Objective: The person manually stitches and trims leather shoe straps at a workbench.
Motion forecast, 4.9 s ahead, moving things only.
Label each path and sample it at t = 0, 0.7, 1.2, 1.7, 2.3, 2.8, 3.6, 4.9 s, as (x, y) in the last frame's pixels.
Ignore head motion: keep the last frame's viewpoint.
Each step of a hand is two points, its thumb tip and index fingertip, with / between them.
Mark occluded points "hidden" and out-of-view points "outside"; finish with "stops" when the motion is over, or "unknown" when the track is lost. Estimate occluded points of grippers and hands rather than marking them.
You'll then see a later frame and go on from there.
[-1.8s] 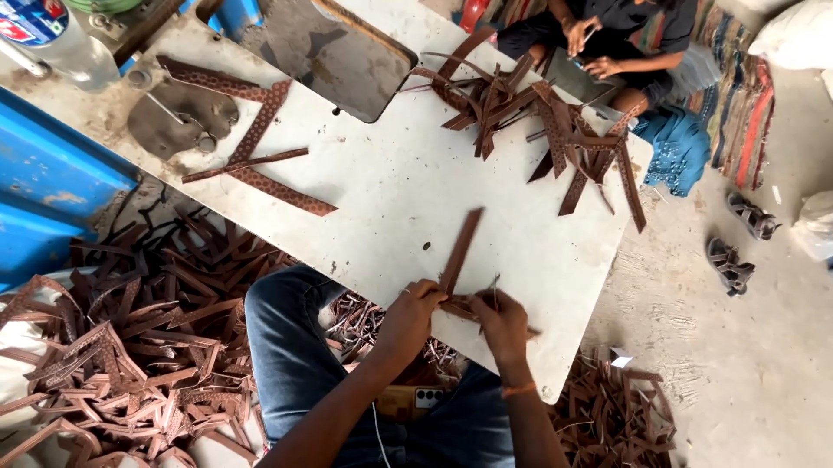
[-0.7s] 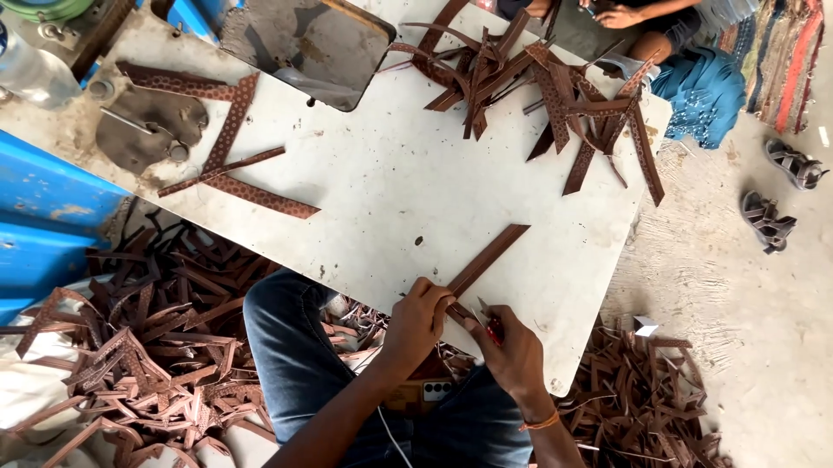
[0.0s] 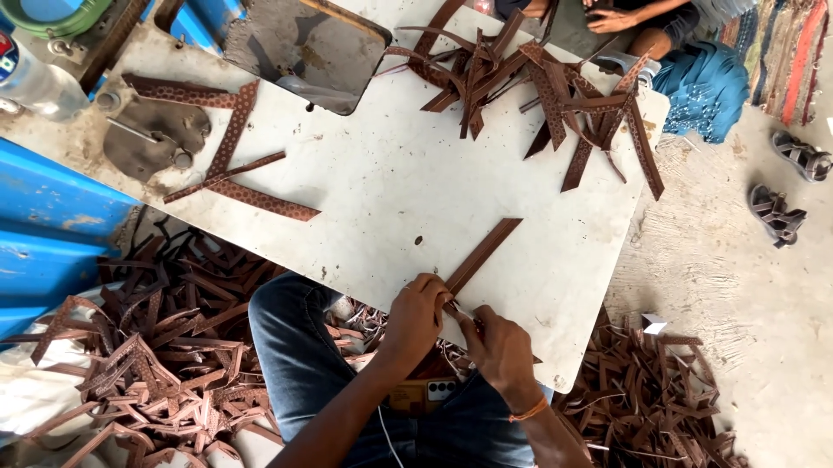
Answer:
small thread snips: (470, 319) (463, 305) (465, 304) (467, 306) (461, 299) (462, 300) (449, 297) (447, 295)
left hand: (445, 295)/(442, 295) (445, 298)/(441, 293) (442, 292)/(439, 292) (436, 290)/(433, 290) (426, 283)/(425, 283) (451, 292)/(444, 284) (431, 298)/(426, 290) (423, 280)/(418, 284)
right hand: (462, 316)/(475, 327) (465, 310)/(476, 318) (463, 307)/(480, 316) (462, 308)/(477, 316) (458, 304)/(474, 316) (457, 306)/(471, 310) (447, 299)/(467, 310) (447, 300)/(463, 307)

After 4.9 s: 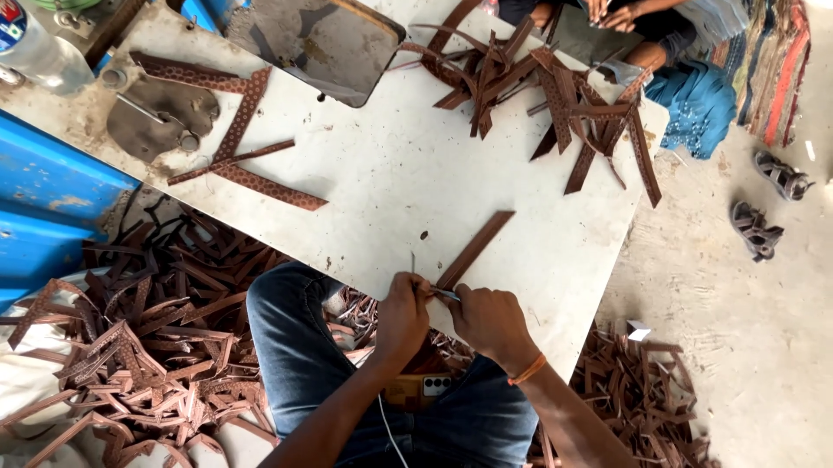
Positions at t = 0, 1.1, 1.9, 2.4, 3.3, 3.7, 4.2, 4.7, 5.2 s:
small thread snips: (448, 295) (448, 300) (453, 309) (444, 324) (565, 250) (608, 223) (581, 254) (553, 286) (590, 326)
V-shaped brown leather strap: (454, 272) (457, 277) (364, 279) (417, 294) hidden hidden hidden hidden hidden
small bunch of brown leather straps: (476, 70) (476, 70) (476, 70) (476, 70) (476, 70) (497, 72) (472, 126) (440, 184) (439, 171)
large bunch of brown leather straps: (588, 116) (588, 116) (588, 116) (588, 116) (588, 116) (588, 116) (589, 143) (567, 183) (567, 183)
left hand: (425, 280)/(419, 285) (417, 281)/(419, 287) (305, 281)/(325, 278) (374, 297)/(393, 299) (419, 340)/(425, 332) (502, 120)/(495, 98) (474, 188)/(460, 147) (449, 247)/(427, 221) (459, 305)/(470, 293)
right hand: (448, 301)/(464, 308) (446, 306)/(461, 308) (432, 315)/(452, 296) (426, 323)/(420, 300) (486, 287)/(482, 276) (591, 207)/(607, 198) (555, 194)/(574, 166) (538, 280)/(558, 260) (577, 307)/(562, 301)

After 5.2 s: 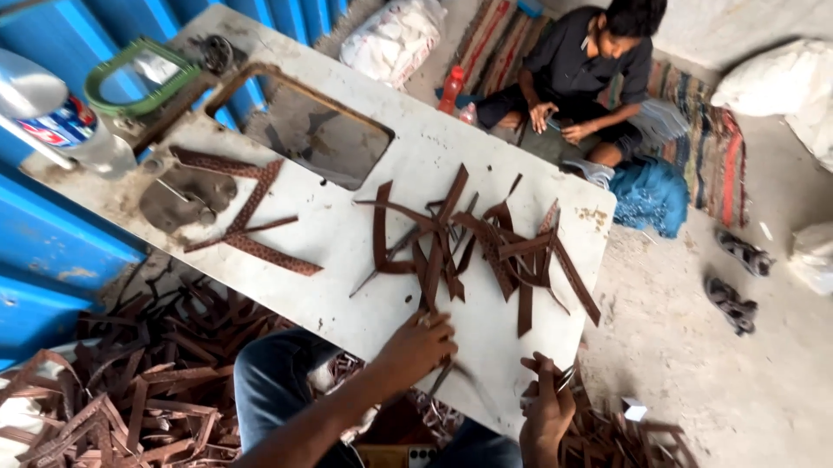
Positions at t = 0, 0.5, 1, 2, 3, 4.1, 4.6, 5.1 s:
small thread snips: (562, 380) (488, 389) (502, 400) (500, 378) (502, 391) (469, 372) stops
V-shaped brown leather strap: (436, 341) (448, 340) (461, 333) (468, 348) stops
left hand: (439, 363)/(449, 352) (427, 319)/(455, 305) (448, 347)/(451, 331) (459, 367)/(456, 363) (459, 362)/(449, 361) (454, 361)/(451, 360) (449, 351)/(448, 355) (453, 358)/(451, 358)
right hand: (548, 362)/(535, 357) (478, 383)/(480, 374) (503, 404)/(496, 382) (480, 368)/(473, 374) (483, 383)/(488, 384) (466, 375)/(481, 390) stops

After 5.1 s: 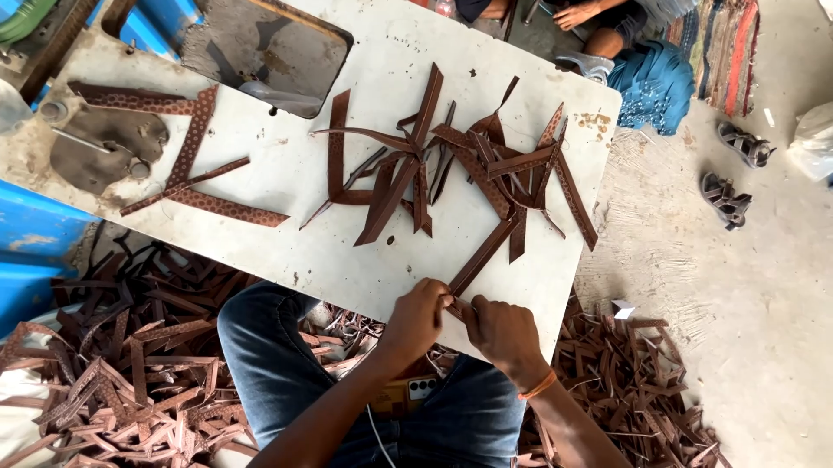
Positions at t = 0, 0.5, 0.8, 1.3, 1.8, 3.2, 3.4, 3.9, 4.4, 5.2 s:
small thread snips: (463, 306) (463, 311) (462, 308) (462, 306) (462, 306) (455, 305) (453, 301) (451, 306) (450, 304) (457, 330)
V-shaped brown leather strap: (463, 279) (462, 281) (457, 280) (455, 279) (456, 281) (457, 282) (454, 280) (457, 283) (456, 282) (462, 303)
left hand: (445, 298)/(444, 297) (439, 293)/(441, 297) (439, 293)/(442, 296) (440, 301)/(436, 300) (438, 314)/(436, 300) (432, 303)/(425, 296) (424, 297)/(423, 296) (420, 293)/(419, 295) (415, 290)/(419, 295) (401, 304)/(412, 302)
right hand: (464, 309)/(479, 323) (458, 315)/(478, 326) (457, 313)/(478, 325) (460, 312)/(474, 318) (460, 312)/(479, 320) (453, 309)/(473, 320) (452, 305)/(469, 317) (450, 313)/(467, 317) (448, 310)/(467, 322) (444, 330)/(447, 334)

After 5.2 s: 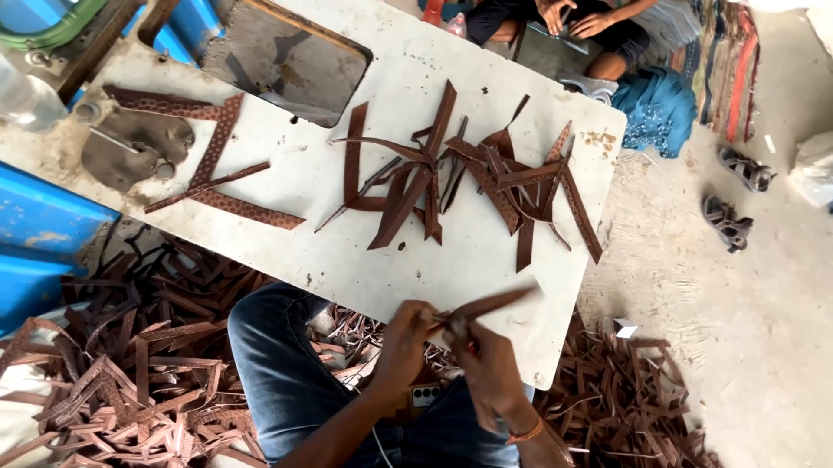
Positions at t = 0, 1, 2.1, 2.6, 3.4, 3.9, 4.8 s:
small thread snips: (466, 338) (498, 331) (535, 321) (487, 321) (475, 323) (471, 324) (472, 316)
V-shaped brown leather strap: (429, 156) (424, 158) (467, 290) stops
left hand: (412, 310)/(422, 309) (410, 200)/(407, 193) (442, 311)/(455, 293) (464, 323)/(454, 304) (460, 306)/(455, 310) (454, 310)/(450, 306) (448, 302)/(445, 305)
right hand: (453, 337)/(456, 342) (479, 317)/(466, 320) (525, 314)/(531, 300) (473, 325)/(478, 333) (473, 328)/(486, 334) (467, 327)/(479, 337) (470, 319)/(484, 330)

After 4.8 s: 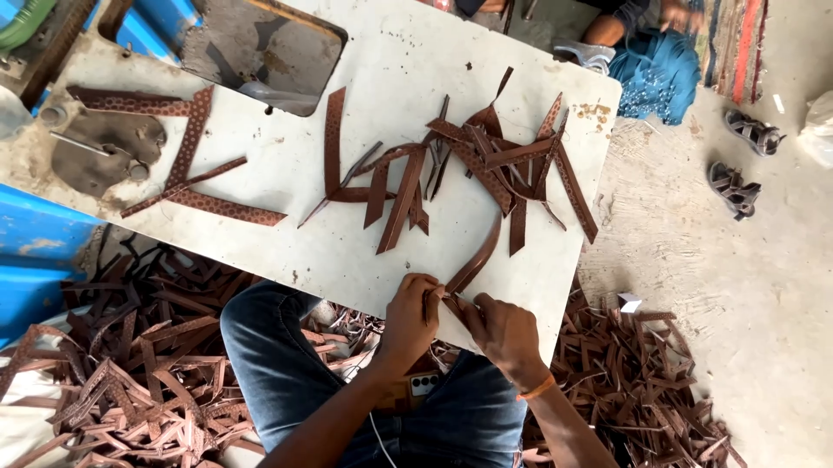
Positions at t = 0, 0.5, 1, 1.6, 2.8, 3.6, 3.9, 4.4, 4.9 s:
small thread snips: (466, 303) (464, 305) (464, 306) (455, 298) (451, 296) (436, 323) (316, 374) (495, 323) (500, 313)
V-shaped brown leather strap: (462, 278) (460, 278) (460, 280) (458, 275) (458, 275) (415, 294) (151, 409) hidden hidden
V-shaped brown leather strap: (409, 185) (409, 185) (409, 185) (409, 185) (409, 185) (409, 185) (409, 185) (412, 189) (421, 196)
left hand: (440, 291)/(437, 293) (439, 294)/(436, 291) (440, 295)/(437, 293) (432, 284)/(432, 288) (421, 278)/(431, 285) (365, 336)/(372, 334) (383, 345)/(382, 339) (407, 231)/(400, 234) (436, 198)/(437, 182)
right hand: (464, 306)/(479, 316) (461, 309)/(478, 318) (458, 311)/(475, 317) (458, 306)/(471, 316) (446, 302)/(466, 311) (412, 334)/(429, 312) (296, 389)/(297, 343) (471, 311)/(470, 313) (473, 299)/(468, 304)

